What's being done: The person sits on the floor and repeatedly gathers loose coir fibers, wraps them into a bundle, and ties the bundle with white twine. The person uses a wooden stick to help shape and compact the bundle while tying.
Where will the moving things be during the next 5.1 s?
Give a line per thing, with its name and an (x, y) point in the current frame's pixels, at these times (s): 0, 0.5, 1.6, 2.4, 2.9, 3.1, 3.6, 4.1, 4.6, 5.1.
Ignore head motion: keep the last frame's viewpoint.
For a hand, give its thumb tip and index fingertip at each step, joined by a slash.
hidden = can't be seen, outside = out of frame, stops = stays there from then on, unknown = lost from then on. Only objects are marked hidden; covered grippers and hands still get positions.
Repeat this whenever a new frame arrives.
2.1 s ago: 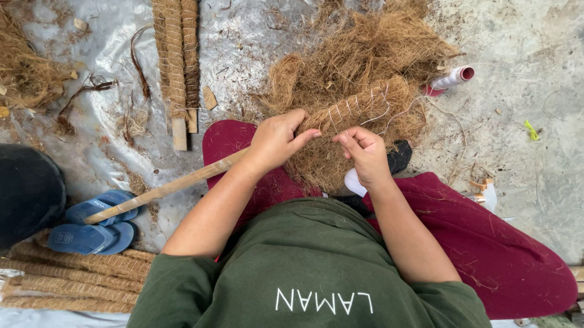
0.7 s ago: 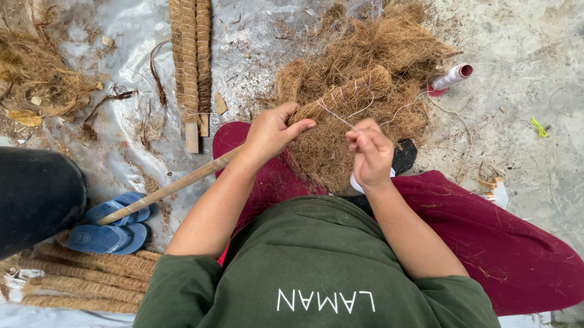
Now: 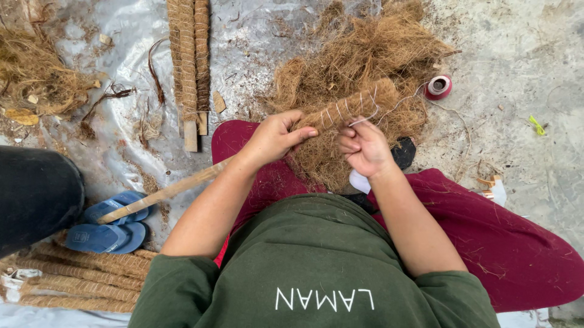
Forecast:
wooden stick wrapped in coir: (315, 122) (322, 147) (327, 120) (333, 127) (326, 142) (331, 137) (325, 114) (327, 126) (330, 150) (334, 139)
left hand: (315, 132)/(308, 135) (318, 143)/(317, 155) (323, 129)/(311, 125) (326, 121)/(326, 134) (323, 131)/(317, 158) (328, 130)/(323, 148) (323, 125)/(311, 121) (318, 130)/(311, 146) (323, 150)/(317, 174) (326, 142)/(316, 144)
right hand: (352, 122)/(352, 130) (330, 153)/(332, 133) (348, 127)/(346, 127) (346, 136)/(350, 148) (332, 150)/(330, 132) (339, 148)/(339, 135) (335, 132)/(329, 141) (334, 138)/(337, 138) (333, 144)/(331, 136) (332, 143)/(333, 133)

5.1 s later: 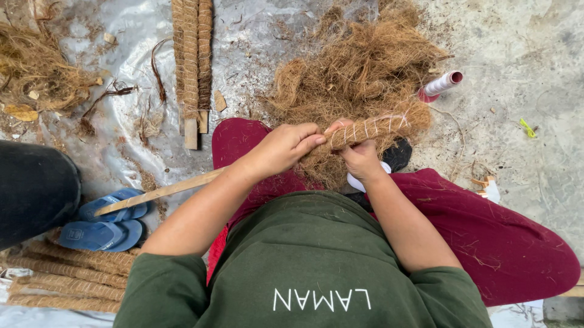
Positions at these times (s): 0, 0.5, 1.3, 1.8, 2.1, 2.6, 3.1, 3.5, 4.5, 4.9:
wooden stick wrapped in coir: (333, 138) (325, 114) (320, 139) (332, 129) (323, 107) (325, 117) (319, 134) (330, 129) (320, 113) (323, 141)
left hand: (325, 141)/(315, 144) (318, 122)/(302, 129) (313, 125)/(314, 154) (326, 138)/(321, 134) (316, 116)/(307, 114) (316, 118)/(311, 128) (313, 126)/(314, 145) (323, 144)/(320, 127) (311, 120)/(309, 126) (317, 132)/(320, 151)
right hand: (331, 142)/(331, 133) (337, 130)/(331, 134) (326, 149)/(329, 119) (337, 134)/(339, 135) (342, 125)/(333, 126) (328, 135)/(331, 138) (322, 145)/(326, 138) (332, 137)/(334, 128) (344, 129)/(344, 131) (328, 152)/(329, 127)

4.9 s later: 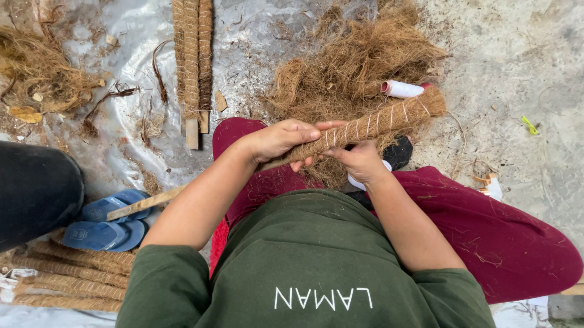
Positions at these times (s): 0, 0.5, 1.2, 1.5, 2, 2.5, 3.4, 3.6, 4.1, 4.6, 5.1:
wooden stick wrapped in coir: (323, 140) (331, 128) (323, 118) (324, 123) (321, 121) (320, 121) (323, 136) (323, 145) (325, 149) (325, 138) (317, 116)
left hand: (317, 131)/(321, 150) (323, 143)/(315, 134) (319, 128)/(308, 124) (320, 133)/(310, 127) (317, 130)/(304, 128) (316, 129)/(306, 124) (314, 132)/(315, 149) (316, 139)/(314, 160) (321, 146)/(315, 158) (322, 157)/(313, 133) (309, 124)/(304, 126)
right hand: (328, 151)/(329, 126) (328, 138)/(332, 125) (337, 127)/(339, 125) (327, 134)/(328, 136) (328, 132)/(328, 131) (337, 126)/(334, 127) (333, 143)/(337, 148) (335, 147)/(331, 137) (334, 151)/(325, 139) (336, 145)/(332, 129) (328, 143)/(335, 157)

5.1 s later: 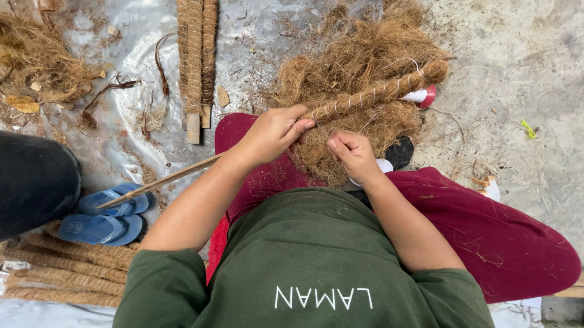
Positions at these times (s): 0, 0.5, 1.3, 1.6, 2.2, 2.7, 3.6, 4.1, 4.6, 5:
wooden stick wrapped in coir: (321, 114) (324, 133) (325, 142) (330, 126) (337, 127) (322, 160) (321, 162) (315, 147) stops
handful of loose coir fibers: hidden hidden hidden hidden hidden (305, 88) (317, 95) (338, 108) (337, 114) (331, 113)
left hand: (313, 121)/(307, 124) (315, 130)/(315, 153) (316, 129)/(318, 140) (322, 133)/(309, 140) (329, 132)/(317, 142) (325, 122)/(323, 133) (305, 91)/(307, 84) (306, 117)/(317, 109) (316, 130)/(320, 117) (317, 119)/(323, 103)
right hand: (330, 141)/(337, 156) (331, 141)/(329, 142) (328, 151)/(329, 144) (331, 138)/(337, 152) (337, 138)/(342, 159) (336, 159)/(341, 172) (335, 162)/(344, 176) (336, 141)/(340, 136) (331, 144)/(335, 153) (329, 143)/(336, 153)

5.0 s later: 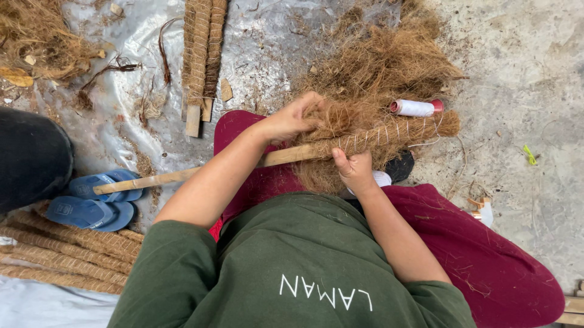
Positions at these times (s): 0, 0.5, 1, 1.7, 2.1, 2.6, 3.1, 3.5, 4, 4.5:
handful of loose coir fibers: (338, 118) (311, 99) (332, 115) (150, 8) (138, 8) (261, 95) (308, 114) (304, 122) (303, 125) (310, 127)
left hand: (322, 122)/(330, 107) (307, 68)/(313, 65) (325, 108)/(333, 93) outside outside (258, 80)/(265, 74) (304, 100)/(314, 91) (304, 110)/(313, 105) (299, 104)/(310, 100) (300, 121)/(320, 116)
right hand: (331, 147)/(337, 158) (331, 152)/(335, 140) (330, 149)/(340, 165) (330, 158)/(341, 138) (332, 148)/(341, 123) (335, 146)/(339, 125) (330, 151)/(338, 124) (331, 149)/(334, 137) (327, 154)/(332, 160) (329, 155)/(331, 155)

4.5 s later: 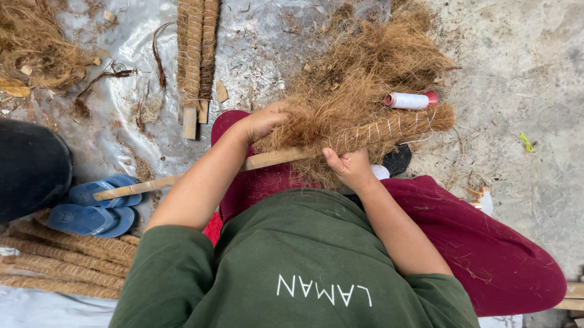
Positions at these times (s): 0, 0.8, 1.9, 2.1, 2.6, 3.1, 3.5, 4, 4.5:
wooden stick wrapped in coir: (315, 149) (314, 148) (316, 138) (316, 135) (319, 133) (342, 132) (370, 135) (367, 127) (366, 128)
handful of loose coir fibers: (306, 124) (305, 122) (131, 20) (142, 20) (197, 34) (287, 94) (321, 128) (329, 129) (333, 140)
left hand: (296, 119)/(315, 114) (299, 126)/(314, 109) (101, 8)/(90, 7) (112, 11)/(97, 3) (179, 26)/(164, 5) (275, 73)/(279, 70) (310, 102)/(312, 106) (320, 108)/(324, 103) (331, 126)/(335, 111)
right hand: (326, 152)/(328, 151) (328, 151)/(328, 144) (331, 140)/(346, 161) (332, 135)/(348, 157) (334, 132)/(337, 122) (362, 130)/(356, 130) (402, 121)/(401, 130) (398, 110)/(399, 131) (396, 111)/(401, 135)

